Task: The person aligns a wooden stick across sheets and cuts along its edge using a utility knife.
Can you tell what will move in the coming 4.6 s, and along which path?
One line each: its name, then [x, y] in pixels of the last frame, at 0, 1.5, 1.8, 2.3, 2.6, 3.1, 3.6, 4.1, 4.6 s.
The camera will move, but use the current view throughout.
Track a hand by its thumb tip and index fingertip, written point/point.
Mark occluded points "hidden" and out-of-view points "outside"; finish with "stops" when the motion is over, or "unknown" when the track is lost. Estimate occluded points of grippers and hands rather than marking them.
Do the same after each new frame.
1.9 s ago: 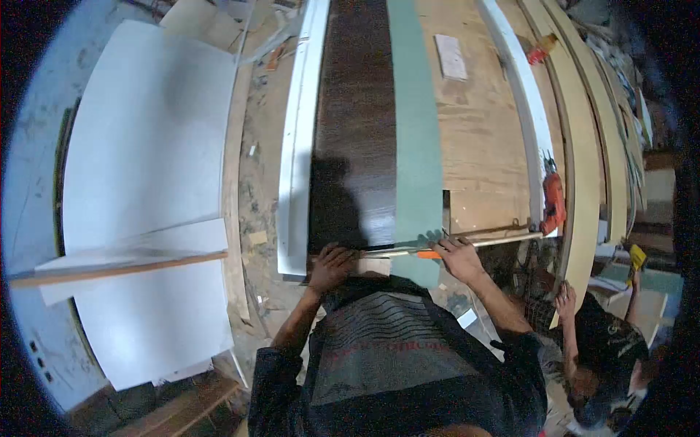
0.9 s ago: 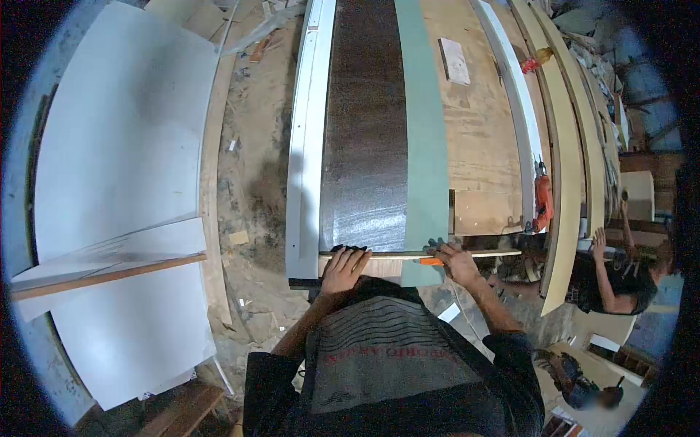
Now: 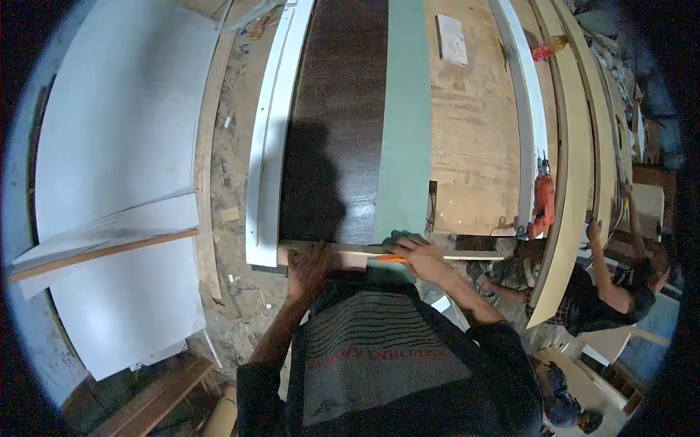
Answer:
long thin wooden stick: [392, 250] [380, 253] [380, 252] [376, 252] [375, 250] [371, 250] [373, 253] [376, 255] [380, 251]
orange utility knife: [392, 259] [371, 258] [331, 232] [299, 237] [297, 237] [299, 236] [299, 230] [292, 241] [296, 240]
left hand: [326, 273]/[324, 248] [313, 245]/[308, 252] [316, 244]/[310, 251] [312, 250]/[304, 246] [304, 256]/[297, 248] [311, 259]/[307, 250] [315, 264]/[313, 257] [311, 266]/[306, 253] [311, 266]/[306, 255]
right hand: [408, 265]/[392, 247] [389, 254]/[374, 242] [340, 235]/[339, 224] [305, 240]/[294, 236] [309, 241]/[294, 236] [310, 235]/[301, 231] [309, 233]/[297, 226] [310, 248]/[290, 236] [314, 244]/[293, 232]

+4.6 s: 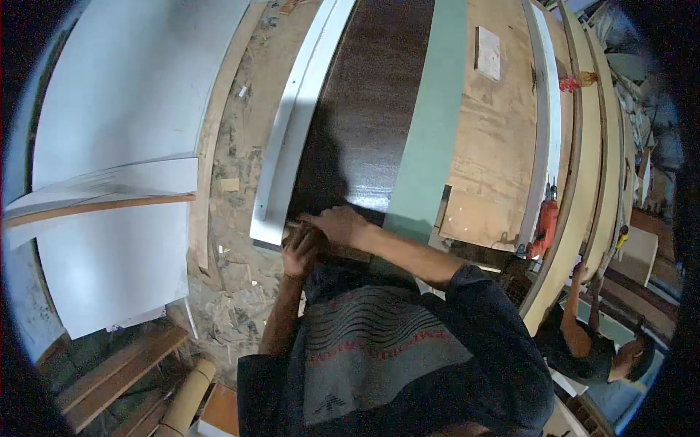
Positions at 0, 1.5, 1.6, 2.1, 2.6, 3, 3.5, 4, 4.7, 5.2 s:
orange utility knife: [306, 221] [304, 222] [304, 222] [333, 229] [393, 242] [340, 223] [306, 222] [324, 226] [391, 228] [308, 220]
right hand: [324, 228]/[304, 213] [327, 234]/[304, 216] [326, 234]/[302, 216] [351, 241]/[333, 226] [418, 253]/[411, 248] [367, 237]/[338, 217] [327, 235]/[304, 214] [340, 240]/[321, 218] [413, 246]/[384, 224] [326, 234]/[306, 214]

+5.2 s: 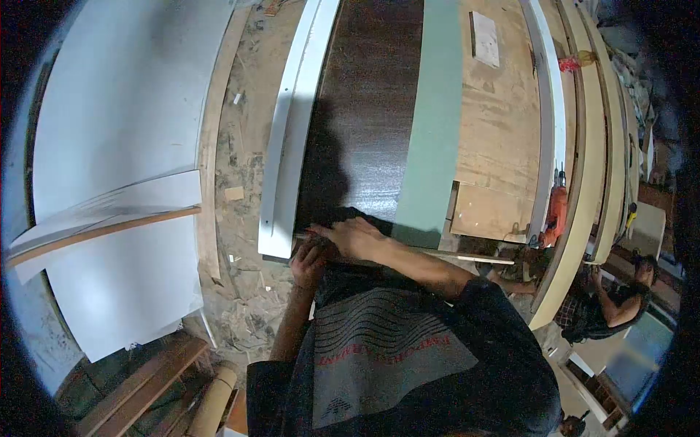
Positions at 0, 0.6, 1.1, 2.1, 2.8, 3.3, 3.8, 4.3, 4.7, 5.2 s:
orange utility knife: [316, 232] [313, 233] [404, 245] [314, 232] [408, 245] [327, 230] [315, 231] [317, 234] [404, 245] [405, 237]
right hand: [336, 245]/[313, 226] [333, 246]/[309, 227] [425, 260]/[411, 247] [337, 241]/[315, 228] [429, 259]/[426, 257] [349, 242]/[324, 222] [340, 241]/[316, 227] [333, 244]/[315, 230] [419, 258]/[405, 241] [428, 256]/[400, 237]

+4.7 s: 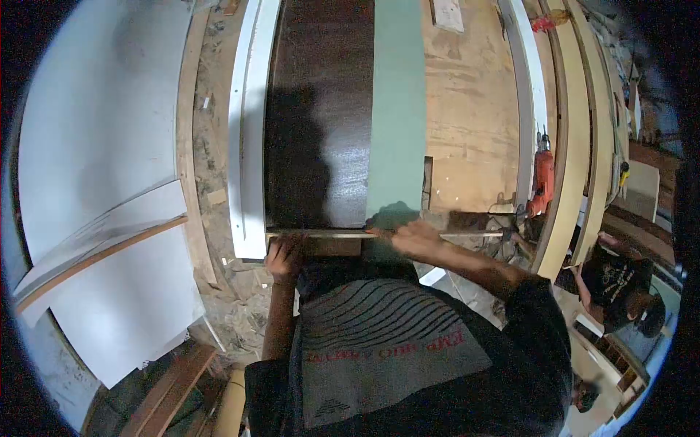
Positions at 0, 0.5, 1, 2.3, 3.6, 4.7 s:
orange utility knife: [377, 232] [375, 224] [287, 228] [292, 229] [287, 226] [389, 232]
right hand: [394, 243]/[379, 227] [402, 241]/[369, 225] [308, 243]/[283, 223] [314, 238]/[291, 225] [309, 242]/[283, 222] [411, 239]/[382, 224]

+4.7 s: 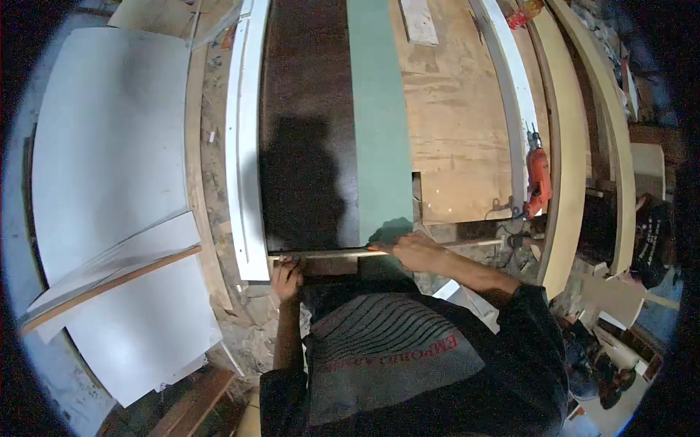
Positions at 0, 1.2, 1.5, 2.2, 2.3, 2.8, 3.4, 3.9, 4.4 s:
long thin wooden stick: [383, 251] [381, 251] [378, 249] [395, 251] [396, 259] [384, 278] [386, 279] [389, 274] [394, 274]
orange utility knife: [380, 248] [290, 253] [369, 247] [404, 236] [408, 239] [369, 224] [366, 220] [371, 219] [357, 219]
left hand: [297, 266]/[297, 266] [296, 266]/[292, 260] [298, 263]/[298, 260] [305, 264]/[305, 257] [308, 266]/[308, 259] [299, 285]/[300, 280] [305, 284]/[309, 275] [316, 284]/[318, 274] [317, 281]/[321, 270]
right hand: [402, 254]/[372, 241] [303, 258]/[287, 246] [364, 258]/[373, 254] [414, 248]/[417, 242] [417, 252]/[421, 246] [374, 238]/[373, 225] [361, 244]/[369, 230] [359, 248]/[369, 227] [351, 249]/[363, 216]

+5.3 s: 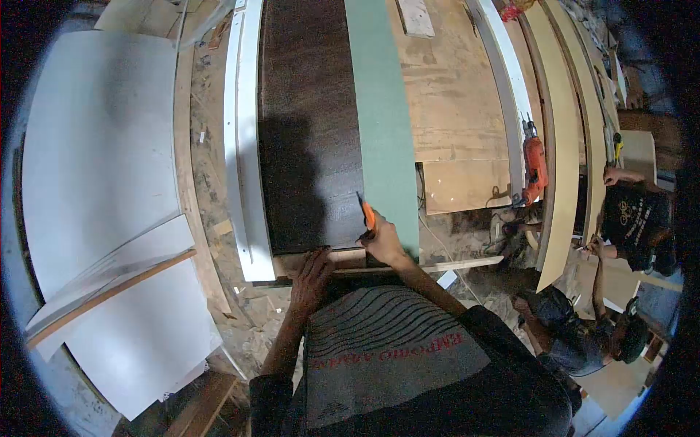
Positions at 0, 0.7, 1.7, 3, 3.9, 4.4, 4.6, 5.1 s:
long thin wooden stick: [396, 270] [390, 271] [398, 267] [390, 249] [390, 241] stops
orange utility knife: [367, 215] [375, 219] [375, 221] [408, 240] [401, 250] stops
left hand: [328, 277]/[332, 265] [328, 274]/[331, 265] [330, 277]/[332, 266] [316, 266]/[316, 256] [314, 262]/[314, 253] stops
right hand: [360, 241]/[366, 211] [357, 238]/[367, 230] [357, 231]/[372, 238] [403, 253]/[410, 236] [408, 250]/[407, 242] [406, 246]/[404, 238] stops

